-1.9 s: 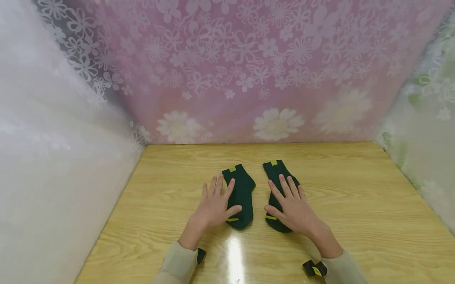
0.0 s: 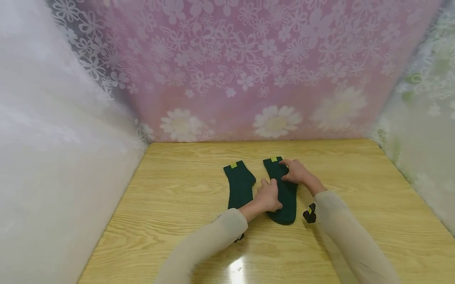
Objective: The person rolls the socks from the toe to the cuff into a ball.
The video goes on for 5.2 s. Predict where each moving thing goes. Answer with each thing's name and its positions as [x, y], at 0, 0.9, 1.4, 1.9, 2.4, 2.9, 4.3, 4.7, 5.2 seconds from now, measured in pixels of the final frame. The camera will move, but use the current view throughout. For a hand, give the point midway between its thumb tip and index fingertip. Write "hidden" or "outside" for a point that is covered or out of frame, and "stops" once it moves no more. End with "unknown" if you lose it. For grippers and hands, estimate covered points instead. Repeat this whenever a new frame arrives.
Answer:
dark green sock with yellow tab: [284, 190] [284, 188] [284, 184] [276, 182] [262, 182] [247, 185] [240, 190] stops
left hand: [282, 195] [285, 195] [286, 191] [278, 190] [264, 190] [249, 196] [242, 201] [243, 205] [243, 207]
right hand: [285, 170] [290, 170] [291, 164] [283, 161] [268, 160] [253, 163] [246, 170] stops

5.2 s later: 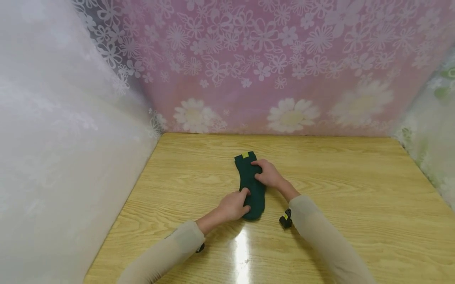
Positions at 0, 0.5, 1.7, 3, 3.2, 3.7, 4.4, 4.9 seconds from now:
dark green sock with yellow tab: hidden hidden [262, 188] [264, 184] [266, 185] [263, 182] [265, 178] [264, 178]
left hand: [255, 201] [254, 201] [251, 212] [253, 211] [253, 209] [252, 212] [253, 206] [250, 204]
right hand: [258, 168] [259, 168] [263, 216] [263, 212] [263, 212] [259, 212] [262, 208] [260, 206]

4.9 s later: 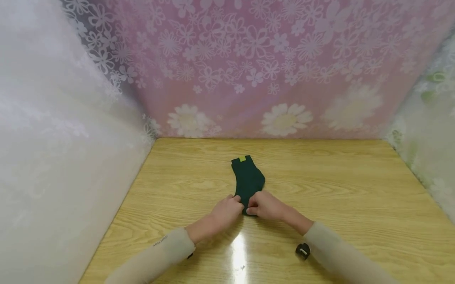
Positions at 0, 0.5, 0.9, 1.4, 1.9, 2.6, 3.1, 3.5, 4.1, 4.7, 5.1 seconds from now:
dark green sock with yellow tab: [250, 185] [249, 183] [250, 181] [250, 179] [250, 179] [250, 178] [250, 177] [250, 176] [251, 172] stops
dark green sock with yellow tab: [248, 186] [247, 184] [249, 183] [249, 181] [249, 181] [248, 179] [248, 178] [248, 177] [249, 173] stops
left hand: [243, 211] [245, 206] [246, 204] [248, 201] [246, 200] [249, 199] [250, 195] [249, 195] [251, 189] [251, 187] [253, 182]
right hand: [253, 212] [253, 211] [252, 204] [253, 206] [255, 203] [259, 203] [256, 201] [258, 198] [259, 193] [261, 187] [260, 187]

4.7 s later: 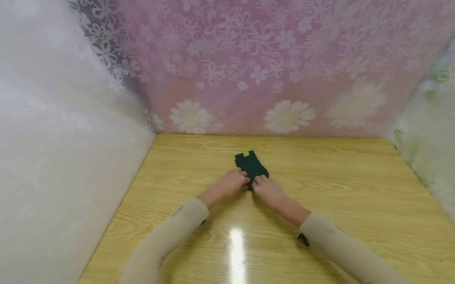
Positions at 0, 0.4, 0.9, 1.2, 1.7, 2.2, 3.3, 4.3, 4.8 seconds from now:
dark green sock with yellow tab: [252, 169] [252, 169] [251, 171] [252, 170] [251, 170] [251, 169] [256, 176] [255, 173] [257, 177]
dark green sock with yellow tab: [250, 170] [251, 171] [251, 172] [252, 172] [251, 172] [251, 171] [255, 178] [255, 175] [256, 178]

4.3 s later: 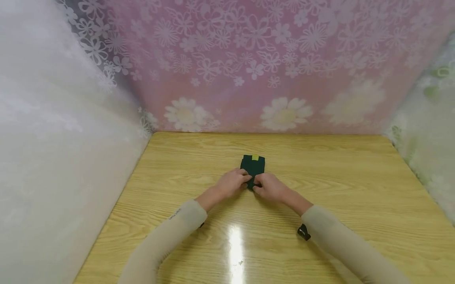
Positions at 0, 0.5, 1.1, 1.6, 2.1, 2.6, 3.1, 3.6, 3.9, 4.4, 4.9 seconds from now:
right hand: [259, 189] [258, 187] [259, 187] [259, 188] [261, 185] [262, 184] [261, 182] [262, 177] stops

